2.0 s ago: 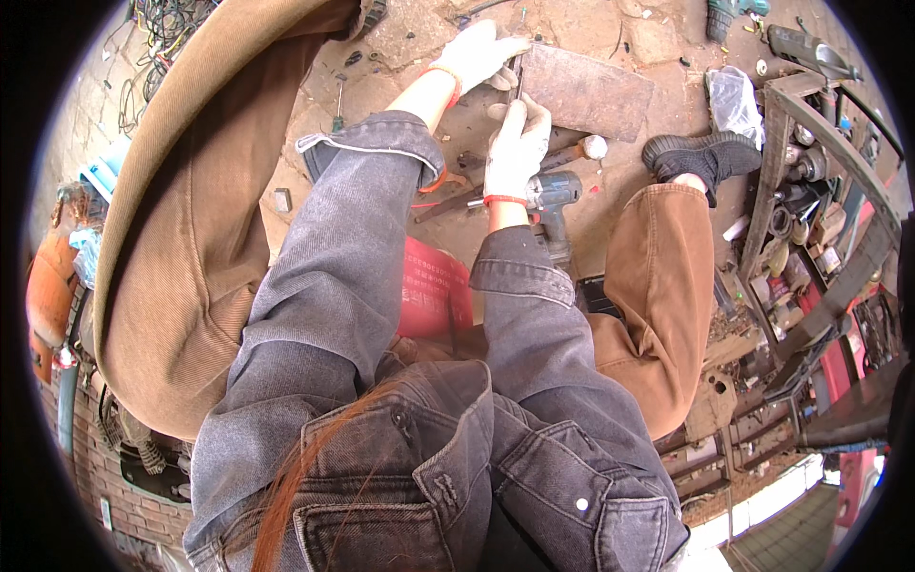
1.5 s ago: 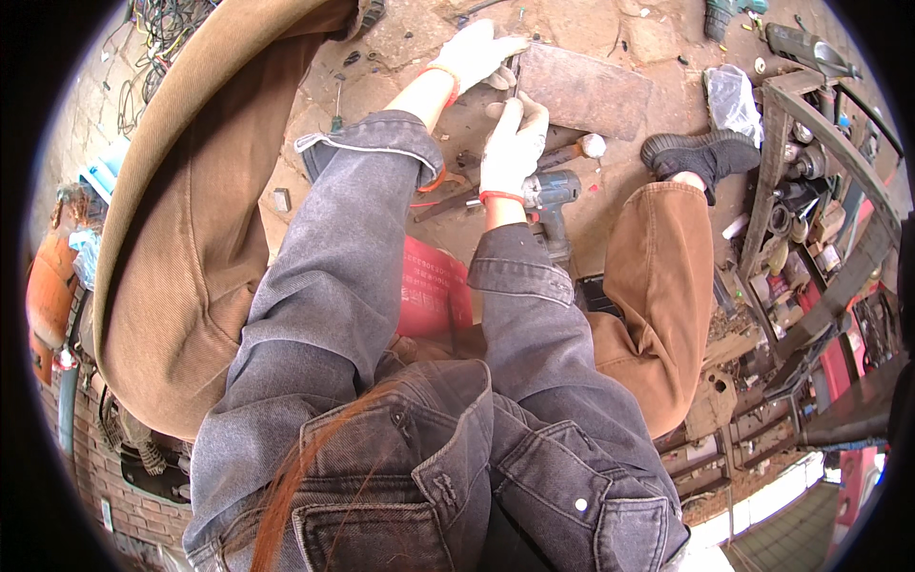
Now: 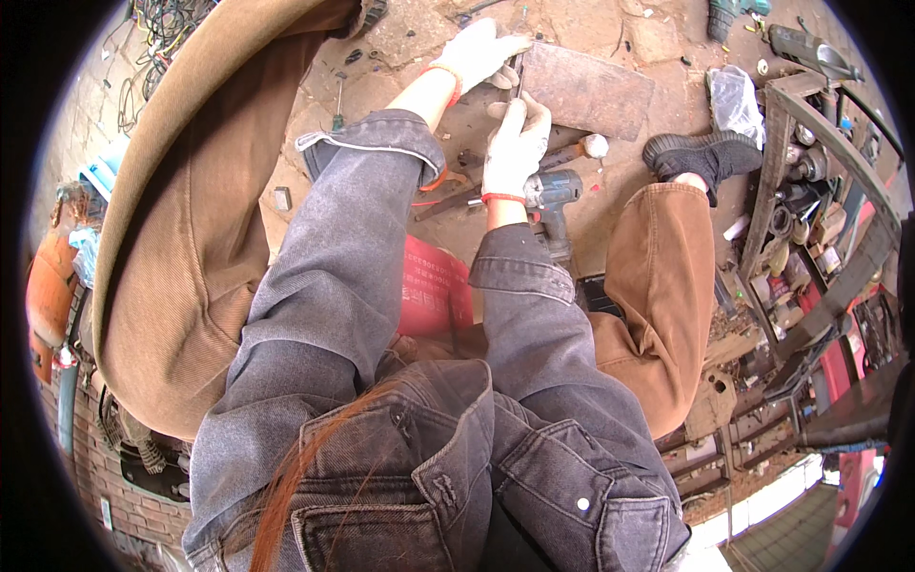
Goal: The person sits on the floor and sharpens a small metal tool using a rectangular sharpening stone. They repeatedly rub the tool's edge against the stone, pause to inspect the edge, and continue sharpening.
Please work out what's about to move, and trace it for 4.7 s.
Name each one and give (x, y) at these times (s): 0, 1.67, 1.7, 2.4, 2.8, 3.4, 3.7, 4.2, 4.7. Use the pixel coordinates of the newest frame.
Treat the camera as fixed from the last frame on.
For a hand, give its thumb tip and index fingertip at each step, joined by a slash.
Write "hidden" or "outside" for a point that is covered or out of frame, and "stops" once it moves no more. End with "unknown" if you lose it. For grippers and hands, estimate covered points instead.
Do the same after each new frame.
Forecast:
thin black utility knife: (519, 82) (517, 83) (517, 83) (516, 84) (514, 85) (534, 114) (591, 94) (595, 388) (505, 482)
left hand: (526, 43)/(504, 51) (528, 42)/(508, 51) (528, 42)/(508, 51) (527, 42)/(507, 50) (528, 42)/(507, 48) (518, 40)/(499, 46) (520, 65)/(520, 73) (495, 396)/(524, 373) (444, 497)/(463, 474)
right hand: (517, 104)/(516, 98) (515, 106)/(517, 99) (515, 106)/(517, 99) (513, 107)/(516, 100) (513, 108)/(516, 101) (521, 120)/(533, 120) (566, 107)/(573, 106) (545, 404)/(544, 368) (475, 490)/(476, 463)

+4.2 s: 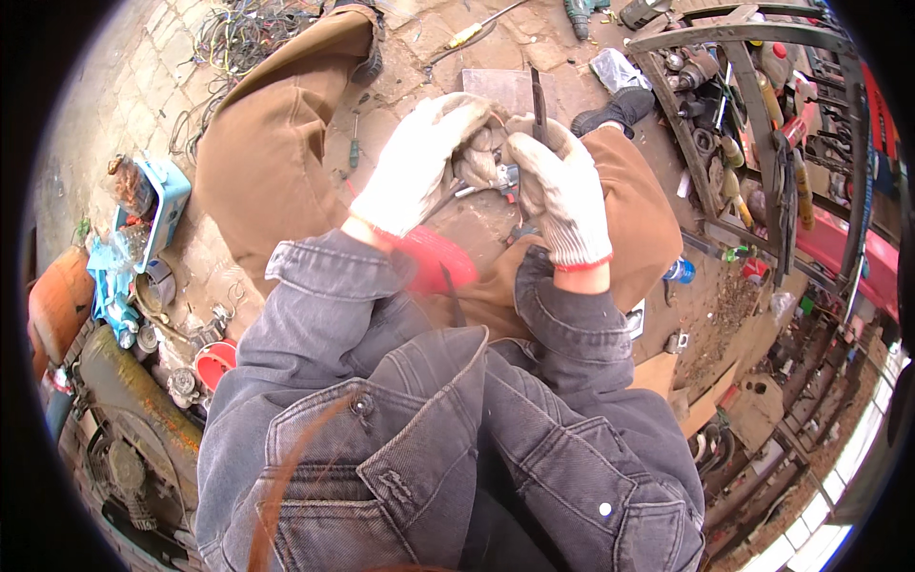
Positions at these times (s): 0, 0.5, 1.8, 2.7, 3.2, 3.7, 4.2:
thin black utility knife: (539, 112) (514, 183) (554, 184) (553, 204) (614, 177) (594, 174) (576, 168)
short thin black-insulated copper wire: hidden (501, 199) (503, 220) (499, 222) (520, 218) (516, 204) (500, 191)
left hand: (478, 115)/(495, 119) (465, 202)/(477, 189) (478, 240)/(481, 211) (479, 231)/(490, 201) (486, 233)/(495, 207) (461, 204)/(469, 158) (395, 173)/(410, 147)
right hand: (518, 137)/(510, 130) (498, 231)/(491, 207) (516, 227)/(508, 202) (510, 231)/(513, 210) (568, 202)/(546, 184) (551, 202)/(545, 191) (548, 194)/(543, 191)

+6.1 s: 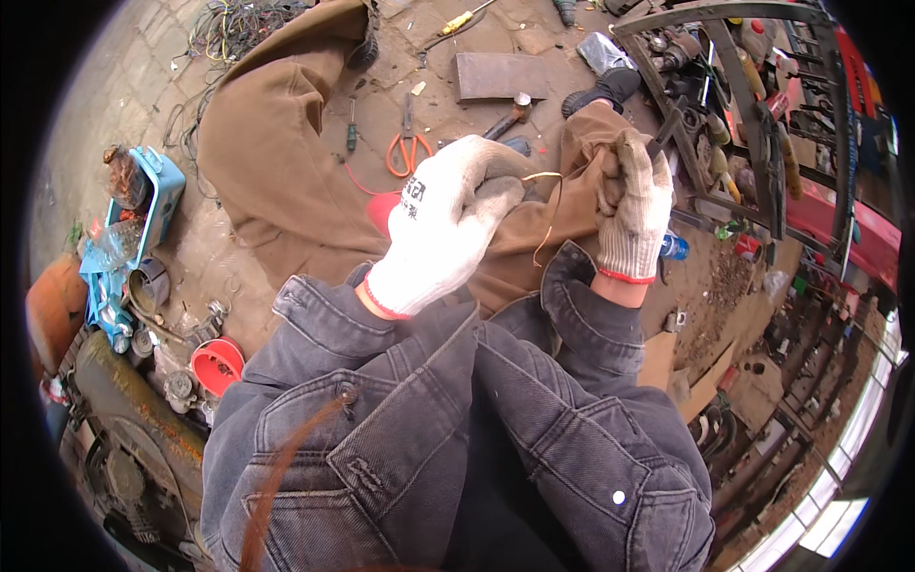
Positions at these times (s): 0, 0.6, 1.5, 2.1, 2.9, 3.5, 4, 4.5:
thin black utility knife: (659, 140) (575, 139) (618, 131) (583, 132) (558, 150) (536, 170) (614, 160) (574, 165)
short thin black-insulated copper wire: (552, 176) (520, 149) (554, 145) (533, 159) (524, 152) (524, 161) (524, 168) (524, 168)
left hand: (502, 191)/(520, 172) (491, 168)/(496, 154) (473, 162)/(478, 91) (503, 168)/(517, 147) (503, 168)/(508, 154) (503, 192)/(505, 171) (495, 169)/(506, 155) (494, 176)/(503, 156)
right hand: (632, 136)/(624, 136) (541, 172)/(535, 152) (589, 155)/(572, 151) (553, 167)/(542, 157) (538, 172)/(551, 146) (527, 191)/(531, 164) (573, 178)/(574, 152) (538, 199)/(526, 188)

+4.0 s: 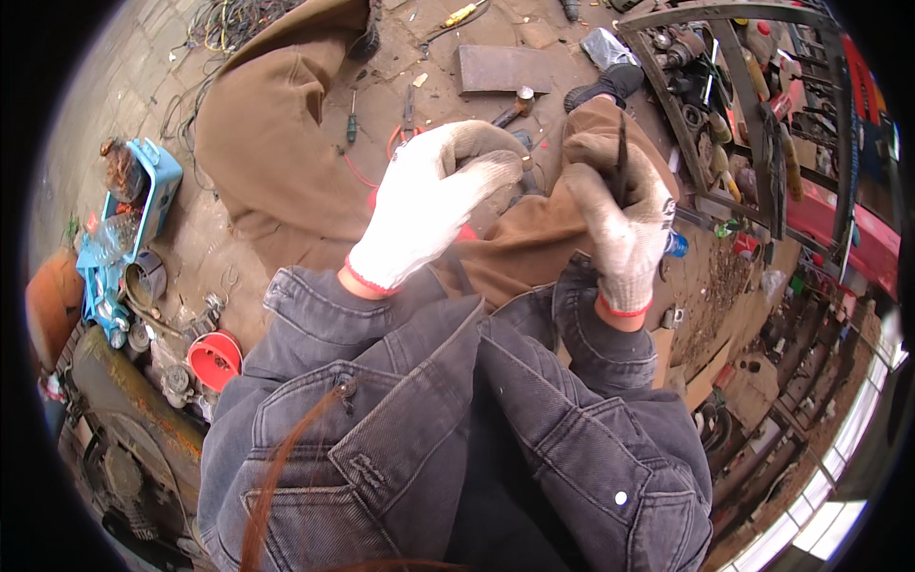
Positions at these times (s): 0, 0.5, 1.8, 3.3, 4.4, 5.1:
thin black utility knife: (622, 157) (581, 160) (545, 180) (475, 154) (477, 161) (476, 162)
short thin black-insulated copper wire: (530, 163) (531, 163) (493, 139) (462, 115) (464, 114) (458, 108)
left hand: (501, 163)/(513, 149) (500, 170)/(510, 150) (474, 144)/(509, 134) (446, 128)/(449, 105) (442, 125)/(455, 112) (438, 118)/(453, 103)
right hand: (580, 174)/(581, 148) (544, 195)/(532, 183) (511, 213)/(516, 175) (480, 214)/(490, 123) (477, 220)/(489, 143) (478, 216)/(488, 145)

